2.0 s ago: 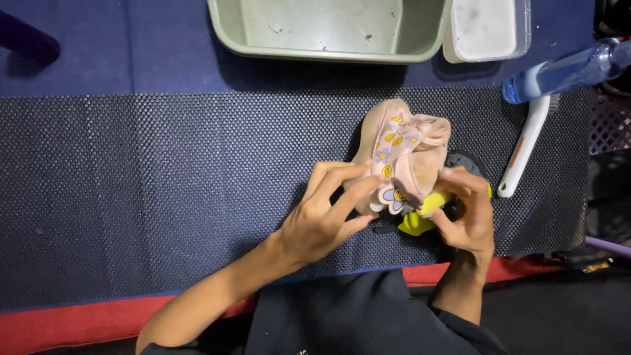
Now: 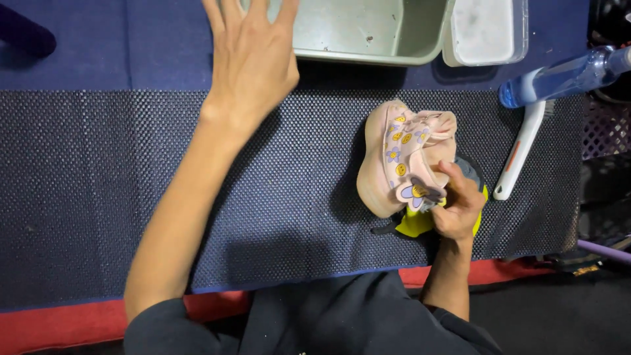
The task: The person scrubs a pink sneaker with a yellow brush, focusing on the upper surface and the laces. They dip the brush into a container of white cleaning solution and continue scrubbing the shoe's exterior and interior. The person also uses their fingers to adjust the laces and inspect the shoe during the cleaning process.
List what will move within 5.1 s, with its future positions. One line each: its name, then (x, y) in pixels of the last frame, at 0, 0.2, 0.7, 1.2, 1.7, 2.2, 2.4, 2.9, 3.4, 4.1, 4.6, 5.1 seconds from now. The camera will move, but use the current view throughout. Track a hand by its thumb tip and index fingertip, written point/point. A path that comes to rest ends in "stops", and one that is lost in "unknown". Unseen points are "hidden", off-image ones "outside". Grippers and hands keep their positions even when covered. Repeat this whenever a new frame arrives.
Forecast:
pink sneaker with flower and smiley print: (404, 158) (417, 154) (444, 166) (465, 151) (467, 147) (464, 138) (464, 138) (460, 141) (455, 146) (433, 152) (441, 150) (441, 151)
yellow brush: (440, 200) (461, 187) (502, 173) (522, 163) (519, 162) (520, 162) (519, 165) (509, 173) (501, 180) (502, 179) (489, 186) (487, 187)
left hand: (288, 46)/outside (385, 126)/(415, 102) (487, 165)/(494, 169) (525, 147)/(529, 140) (510, 161)/(517, 141) (515, 155)/(519, 149) (515, 155)/(517, 149) (509, 159)/(512, 160) (493, 153)/(498, 148) (383, 49)/(382, 25) (485, 198)/(481, 190) (485, 189)/(491, 178)
right hand: (427, 202)/(442, 163) (436, 185)/(455, 156) (467, 176)/(468, 162) (482, 164)/(482, 155) (481, 167)/(490, 149) (481, 165)/(480, 155) (483, 164)/(480, 157) (476, 167)/(465, 179) (464, 178)/(471, 169) (464, 177)/(475, 157) (458, 185)/(464, 165) (451, 187)/(462, 166)

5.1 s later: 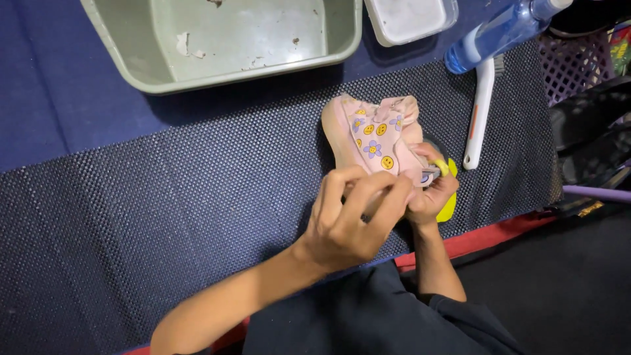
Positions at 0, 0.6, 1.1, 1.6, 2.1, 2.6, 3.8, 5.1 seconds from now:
pink sneaker with flower and smiley print: (377, 148) (376, 147) (338, 144) (316, 145) (309, 157) (307, 157) (322, 153) (312, 153)
yellow brush: (442, 168) (441, 171) (374, 170) (356, 143) (344, 142) (341, 188) (333, 218) (342, 213)
left hand: (403, 190)/(408, 177) (384, 187)/(400, 175) (354, 196)/(366, 158) (303, 171)/(319, 159) (312, 202)/(298, 173) (320, 209)/(287, 184) (321, 211)/(292, 217) (324, 205)/(281, 207)
right hand: (405, 177)/(416, 151) (399, 174)/(413, 151) (363, 168)/(356, 145) (343, 150)/(336, 122) (336, 150)/(334, 122) (334, 203)/(322, 187) (340, 209)/(319, 218) (343, 216)/(320, 215)

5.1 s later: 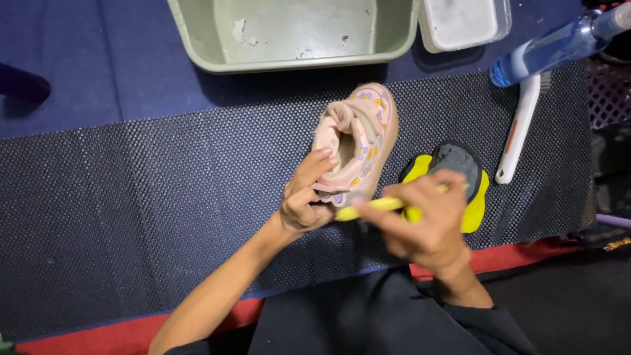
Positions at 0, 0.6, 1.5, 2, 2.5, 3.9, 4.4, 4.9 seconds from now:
yellow brush: (380, 206) (382, 207) (390, 186) (402, 163) (398, 164) (401, 135) (403, 138) (414, 119)
left hand: (360, 198)/(318, 195) (351, 196)/(316, 186) (343, 192)/(325, 173) (338, 189)/(321, 167) (340, 198)/(321, 162) (342, 205)/(330, 172) (337, 205)/(332, 172) (334, 211)/(336, 176)
right hand: (381, 209)/(358, 206) (382, 211)/(354, 210) (377, 192)/(371, 187) (385, 177)/(379, 174) (386, 171)/(379, 162) (391, 147)/(380, 133) (399, 142)/(389, 129) (408, 130)/(395, 120)

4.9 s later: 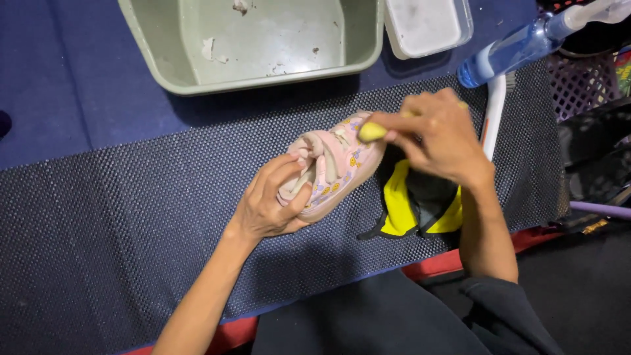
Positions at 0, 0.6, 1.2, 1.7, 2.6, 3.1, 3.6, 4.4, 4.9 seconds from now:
yellow brush: (388, 126) (399, 131) (387, 153) (377, 164) (381, 153) (367, 170) (371, 160) (388, 140) (393, 150)
left hand: (317, 223)/(316, 188) (320, 218)/(309, 184) (321, 212)/(298, 176) (319, 211)/(295, 174) (321, 215)/(304, 181) (316, 227)/(327, 198) (311, 229)/(324, 196) (308, 222)/(321, 198) (319, 200)/(327, 201)
right hand: (384, 137)/(370, 128) (388, 149)/(378, 138) (380, 159)/(373, 156) (368, 172)/(358, 174) (362, 177)/(362, 177) (361, 177)/(354, 166) (362, 181)/(347, 169) (380, 158)/(372, 147) (390, 156)/(381, 144)

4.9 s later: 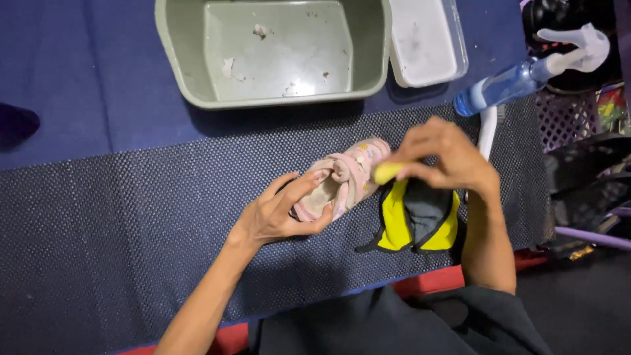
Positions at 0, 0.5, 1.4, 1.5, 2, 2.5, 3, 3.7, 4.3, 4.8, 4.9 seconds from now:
yellow brush: (394, 169) (395, 159) (402, 166) (408, 150) (413, 148) (406, 139) (404, 147) (390, 140) (383, 149) (392, 161) (391, 160)
left hand: (324, 210)/(333, 212) (327, 213)/(333, 211) (318, 226)/(322, 204) (319, 227)/(323, 205) (323, 219)/(319, 199) (319, 218)/(317, 198) (317, 222)/(318, 201) (318, 221)/(325, 205) (326, 206)/(328, 205) (327, 207)/(330, 205) (324, 213)/(326, 204)
right hand: (391, 174)/(384, 162) (393, 165)/(387, 150) (403, 166)/(395, 153) (407, 158)/(400, 144) (411, 157)/(405, 145) (410, 142)/(397, 128) (409, 144)/(397, 130) (395, 149)/(380, 140) (389, 154)/(377, 144) (394, 159)/(381, 148) (395, 163)/(383, 154)

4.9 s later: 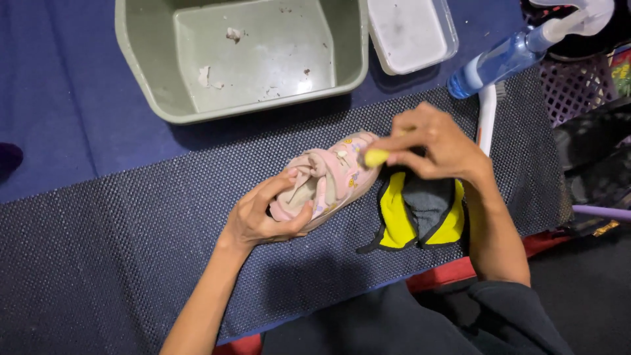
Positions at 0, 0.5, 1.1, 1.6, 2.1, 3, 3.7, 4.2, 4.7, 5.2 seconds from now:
yellow brush: (382, 156) (386, 154) (381, 156) (397, 147) (407, 148) (406, 123) (397, 126) (393, 133) (380, 148) (386, 150)
left hand: (313, 220)/(315, 210) (303, 233)/(309, 210) (302, 233)/(308, 207) (307, 226)/(299, 201) (309, 223)/(296, 198) (307, 223)/(295, 200) (311, 225)/(310, 206) (312, 197)/(319, 209) (312, 196)/(322, 210) (315, 202)/(319, 210)
right hand: (386, 159)/(372, 150) (380, 164)/(368, 153) (375, 168)/(362, 157) (387, 167)/(375, 156) (393, 169)/(388, 166) (397, 141)/(390, 131) (393, 129)/(379, 118) (388, 142)/(376, 135) (381, 148)/(370, 139) (383, 153)/(369, 143)

